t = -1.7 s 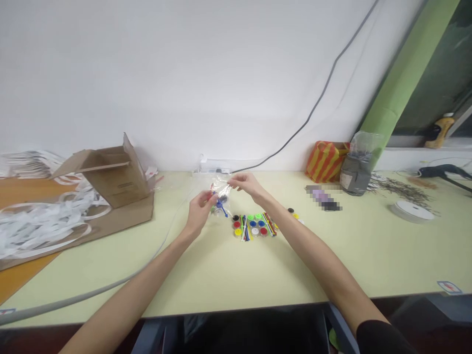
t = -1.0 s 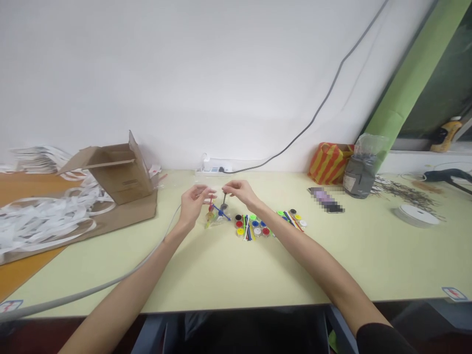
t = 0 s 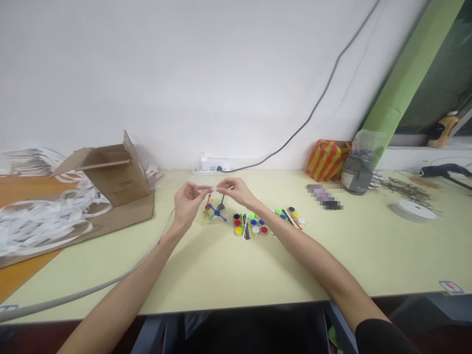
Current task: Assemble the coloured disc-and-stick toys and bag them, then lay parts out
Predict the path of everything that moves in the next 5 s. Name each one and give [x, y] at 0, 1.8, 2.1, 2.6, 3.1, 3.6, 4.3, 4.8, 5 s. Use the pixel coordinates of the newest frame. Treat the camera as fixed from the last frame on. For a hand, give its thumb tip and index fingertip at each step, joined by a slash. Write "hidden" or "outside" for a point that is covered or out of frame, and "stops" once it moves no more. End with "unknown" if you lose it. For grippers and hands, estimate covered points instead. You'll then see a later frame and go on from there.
clear plastic bag of assembled toys: [214, 208] [269, 193] stops
left hand: [210, 190]/[199, 191] [214, 204]/[218, 199] [212, 209]/[212, 198] [215, 211]/[218, 198] [229, 218]/[239, 218] [230, 217]/[231, 220] stops
right hand: [216, 188]/[218, 188] [278, 172]/[285, 169] [274, 180]/[278, 171] [245, 213]/[242, 213] [245, 218]/[244, 220] [248, 217]/[245, 221] [247, 223]/[245, 225] stops

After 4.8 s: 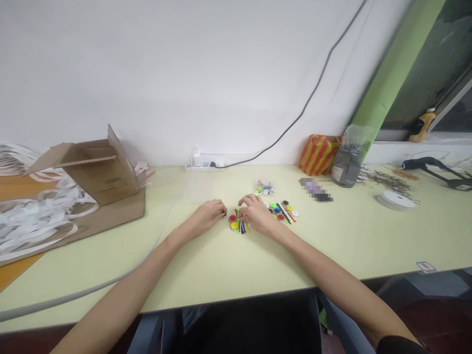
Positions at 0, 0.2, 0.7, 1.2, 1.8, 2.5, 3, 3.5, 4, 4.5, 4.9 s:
black disc: [223, 213] [224, 214] [223, 214] [224, 213] [223, 214] [221, 215] [221, 215] [221, 215] [221, 215] [222, 215] [215, 206]
black stick: [241, 226] [241, 226] [241, 226] [241, 223] [238, 219] [229, 208] [223, 207] [222, 212] [222, 213] [223, 212] [217, 205]
left hand: [224, 213]/[228, 217] [224, 213]/[228, 217] [224, 213]/[228, 217] [224, 213]/[228, 217] [226, 211]/[233, 204] [224, 214]/[213, 220] [216, 208]/[205, 216] [217, 213]/[203, 219] [220, 217]/[205, 221] [218, 211]/[207, 219] [212, 204]/[204, 214]
right hand: [240, 218]/[240, 219] [240, 218]/[240, 220] [240, 218]/[241, 220] [239, 220]/[239, 220] [236, 215]/[237, 217] [238, 195]/[234, 210] [233, 201]/[236, 209] [231, 207]/[235, 213] [231, 209]/[234, 210] [232, 205]/[234, 209] [233, 211]/[233, 210]

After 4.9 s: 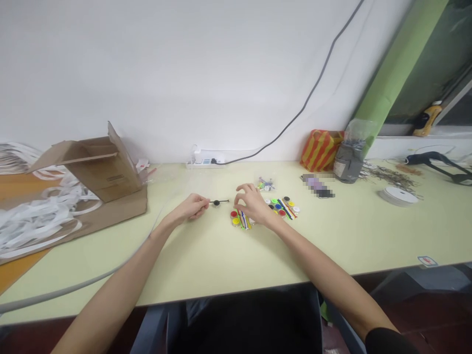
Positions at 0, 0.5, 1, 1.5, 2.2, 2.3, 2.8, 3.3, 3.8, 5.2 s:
red stick: [239, 218] [239, 218] [239, 218] [239, 218] [239, 218] [239, 218] [238, 217] [238, 220] [241, 215] [227, 212]
left hand: [213, 200]/[205, 210] [223, 204]/[222, 208] [230, 212]/[232, 218] [228, 208]/[230, 215] [227, 208]/[230, 212] [229, 210]/[231, 214] [229, 211]/[233, 217] [229, 211]/[230, 218] [228, 211]/[233, 214] [225, 214]/[208, 222]
right hand: [234, 207]/[234, 206] [234, 206]/[232, 209] [239, 211]/[238, 212] [240, 206]/[238, 209] [243, 209]/[245, 210] [244, 209]/[244, 210] [239, 215]/[237, 217] [237, 216]/[233, 217] [239, 209]/[238, 213] [236, 210]/[234, 208]

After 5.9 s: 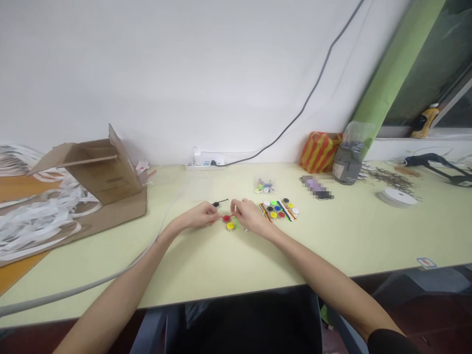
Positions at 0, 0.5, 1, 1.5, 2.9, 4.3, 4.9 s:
red disc: [226, 218] [225, 209] [216, 211] hidden hidden hidden hidden
red stick: [226, 215] [226, 208] [218, 209] [225, 205] stops
yellow stick: [248, 222] [248, 222] [248, 222] [248, 222] [248, 222] [247, 221] [242, 214]
left hand: [224, 217]/[211, 225] [221, 210]/[205, 219] [215, 212]/[203, 223] [224, 210]/[220, 215] [228, 211]/[224, 220] [227, 215]/[232, 218] [227, 212]/[234, 203]
right hand: [236, 212]/[232, 212] [235, 204]/[231, 204] [242, 201]/[235, 201] [243, 202]/[240, 205] [245, 210]/[243, 213] [248, 215]/[245, 218] [237, 210]/[237, 211]

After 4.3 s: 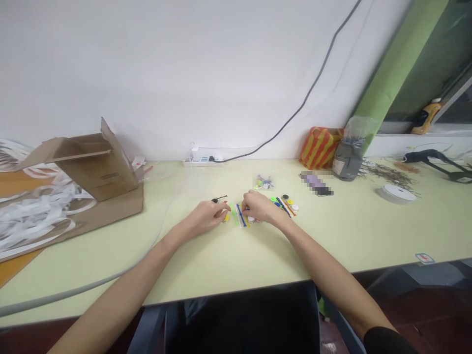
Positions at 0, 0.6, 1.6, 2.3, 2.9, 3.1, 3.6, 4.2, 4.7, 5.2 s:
yellow disc: [226, 217] [225, 218] [225, 218] [225, 218] [225, 219] [222, 212] [214, 215] stops
yellow stick: [246, 218] [240, 211] [225, 211] [225, 216] [224, 216] [222, 210] [215, 213] [217, 210] stops
left hand: [225, 212]/[230, 215] [226, 209]/[232, 200] [220, 218]/[206, 224] [214, 228]/[205, 225] [219, 218]/[204, 224] [215, 214]/[200, 221] [210, 218]/[198, 227] [206, 194]/[194, 205] [215, 197]/[215, 202] [203, 198]/[215, 198]
right hand: [246, 213]/[244, 216] [236, 207]/[235, 208] [234, 209]/[234, 207] [232, 214]/[232, 214] [232, 210]/[231, 209] [231, 204]/[229, 203] [243, 197]/[236, 197] [245, 197]/[242, 197] [250, 199]/[248, 203] [247, 198]/[246, 202]

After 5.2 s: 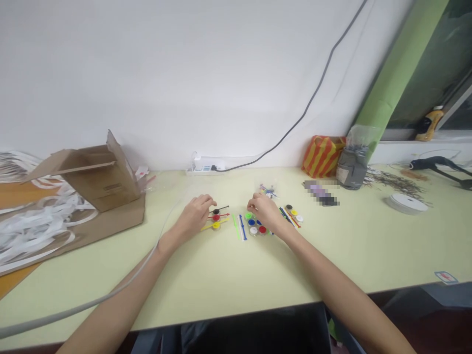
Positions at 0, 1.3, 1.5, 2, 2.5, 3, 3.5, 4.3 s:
green stick: [235, 226] [235, 226] [235, 226] [235, 227] [238, 216] [229, 227] [227, 223] [229, 227]
left hand: [206, 208]/[218, 208] [213, 209]/[224, 208] [203, 211]/[209, 220] [221, 216]/[231, 211] [228, 216]/[220, 226] [225, 230]/[211, 242] [224, 227]/[213, 240] [226, 233]/[211, 242]
right hand: [250, 208]/[249, 212] [229, 223]/[229, 228] [237, 223]/[236, 227] [236, 219]/[233, 224] [230, 212]/[232, 216] [233, 215]/[231, 219] [236, 216]/[240, 225] [234, 224]/[241, 229]

